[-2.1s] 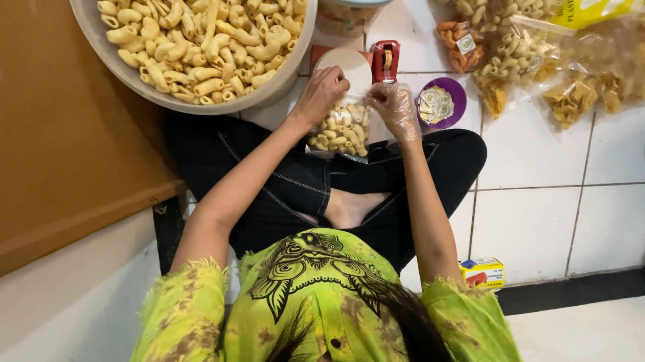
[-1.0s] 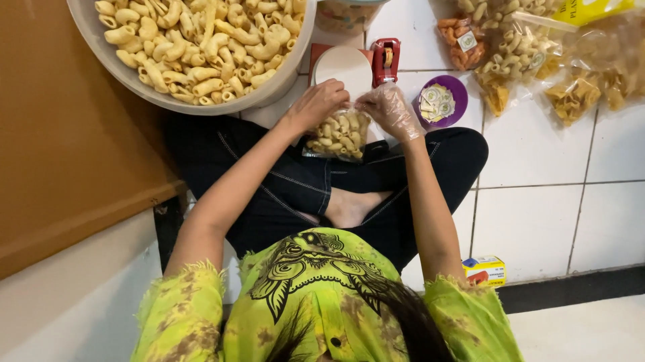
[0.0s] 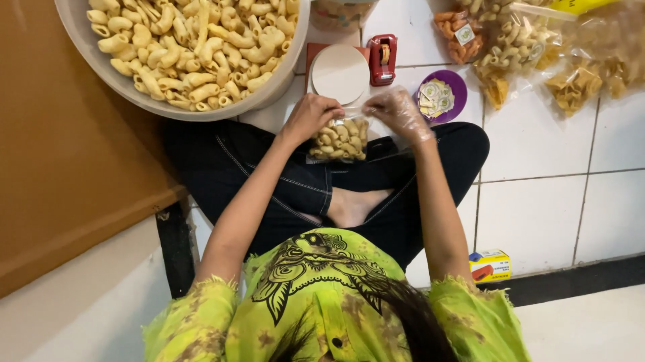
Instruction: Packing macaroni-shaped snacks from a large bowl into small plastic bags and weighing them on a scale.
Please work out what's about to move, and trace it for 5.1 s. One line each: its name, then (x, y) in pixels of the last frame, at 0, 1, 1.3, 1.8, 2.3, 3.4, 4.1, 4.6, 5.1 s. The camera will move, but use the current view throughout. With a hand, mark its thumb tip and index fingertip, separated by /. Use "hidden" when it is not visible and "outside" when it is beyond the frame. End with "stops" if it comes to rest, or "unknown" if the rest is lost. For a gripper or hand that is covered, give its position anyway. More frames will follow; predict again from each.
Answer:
small clear bag of macaroni snacks: (340, 137) (329, 135) stops
red tape dispenser: (382, 59) (383, 62) (385, 64) (385, 69) (384, 70) (382, 72) stops
left hand: (342, 111)/(341, 116) (325, 110)/(326, 107) (325, 110)/(326, 107) (325, 110)/(327, 112) (325, 110)/(326, 112) (325, 111)/(326, 107) (325, 110)/(326, 111) (324, 110)/(325, 106) (323, 111)/(324, 106)
right hand: (368, 112)/(366, 107) (412, 80)/(401, 69) (406, 74)/(406, 78) (385, 79)/(389, 83) (404, 122)/(399, 119) (388, 67)/(389, 79) (390, 93)/(393, 100) (398, 76)/(398, 75) (385, 77)/(387, 80)

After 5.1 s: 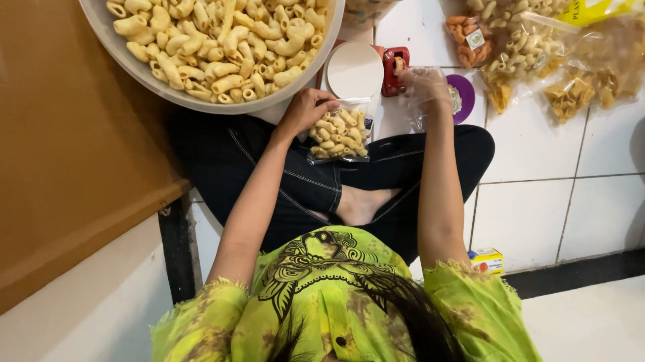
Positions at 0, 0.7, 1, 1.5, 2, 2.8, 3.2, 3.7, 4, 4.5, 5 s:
strip of clear tape: hidden hidden hidden (399, 92) (400, 93) (397, 96) (389, 90) (355, 92) (351, 98) (348, 104) (348, 105)
left hand: (337, 107)/(338, 102) (338, 106)/(338, 108) (338, 106)/(339, 107) (338, 107)/(339, 108) (338, 107)/(339, 109) (336, 108)/(338, 108) (339, 109)/(340, 110) (346, 108)/(345, 110) (347, 106)/(347, 109) (344, 109)/(345, 111) (346, 112)/(344, 114)
right hand: (401, 75)/(401, 78) (406, 84)/(409, 88) (404, 90)/(406, 96) (404, 99)/(403, 103) (400, 100)/(404, 107) (400, 99)/(400, 106) (388, 98)/(390, 102) (347, 102)/(354, 98) (342, 101)/(349, 96) (343, 108)/(350, 100) (348, 106)/(352, 99)

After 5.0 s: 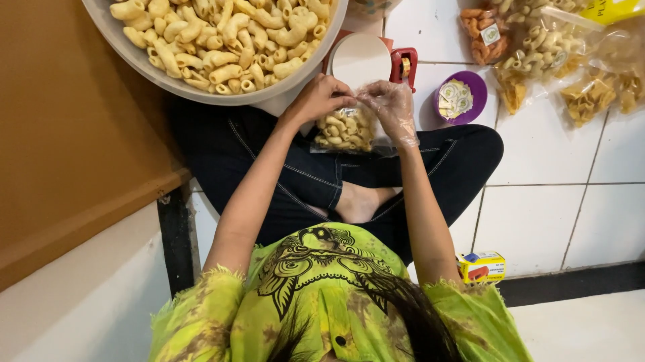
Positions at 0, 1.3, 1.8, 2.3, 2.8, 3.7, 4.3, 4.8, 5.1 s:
left hand: (354, 104)/(352, 106) (357, 106)/(353, 102) (358, 108)/(354, 104) (357, 109)/(357, 100) (357, 107)/(355, 102) (357, 101)/(356, 97) (359, 104)/(354, 105) (361, 116)/(356, 110) (358, 110)/(354, 109)
right hand: (357, 99)/(362, 92) (391, 91)/(412, 85) (360, 105)/(372, 99) (374, 110)/(382, 79) (366, 104)/(377, 74) (366, 102)/(377, 75) (364, 105)/(374, 73) (370, 111)/(372, 90) (370, 114)/(373, 95)

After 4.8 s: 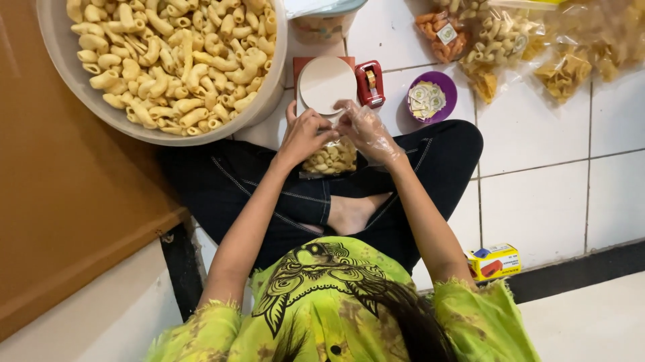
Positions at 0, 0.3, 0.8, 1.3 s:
small clear bag of macaroni snacks: (331, 153) (332, 152) (329, 152) (438, 68)
left hand: (337, 135)/(332, 131) (333, 131)/(329, 130) (331, 129)/(330, 131) (313, 129)/(316, 101)
right hand: (337, 130)/(333, 112) (338, 133)/(336, 116) (339, 134)/(338, 103) (466, 48)/(485, 3)

